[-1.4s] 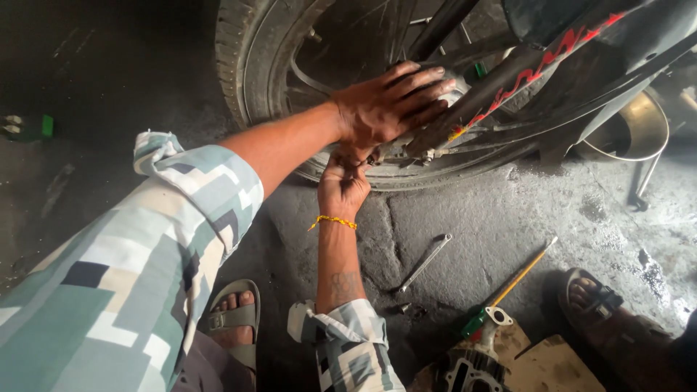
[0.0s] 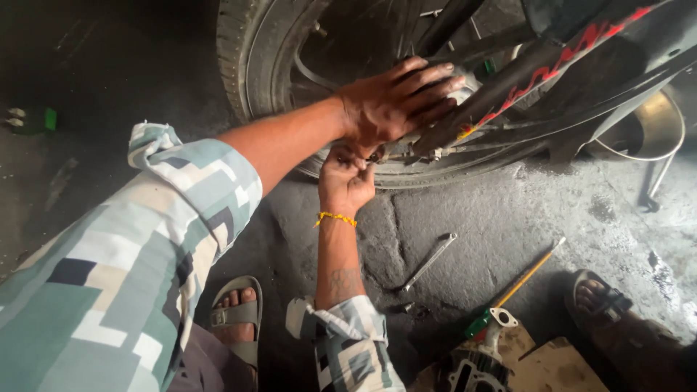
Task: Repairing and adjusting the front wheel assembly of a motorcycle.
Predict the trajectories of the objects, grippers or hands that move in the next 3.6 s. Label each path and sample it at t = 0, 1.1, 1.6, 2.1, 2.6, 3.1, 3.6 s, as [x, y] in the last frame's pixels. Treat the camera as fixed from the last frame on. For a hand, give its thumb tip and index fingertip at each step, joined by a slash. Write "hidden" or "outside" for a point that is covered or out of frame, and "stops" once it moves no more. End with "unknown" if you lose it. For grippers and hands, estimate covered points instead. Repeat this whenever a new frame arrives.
right hand: [373, 157]/[371, 155] [375, 157]/[365, 156] [384, 172]/[377, 175] [387, 167]/[382, 174] [377, 152]/[373, 163] [373, 151]/[370, 158] [381, 156]/[371, 144]

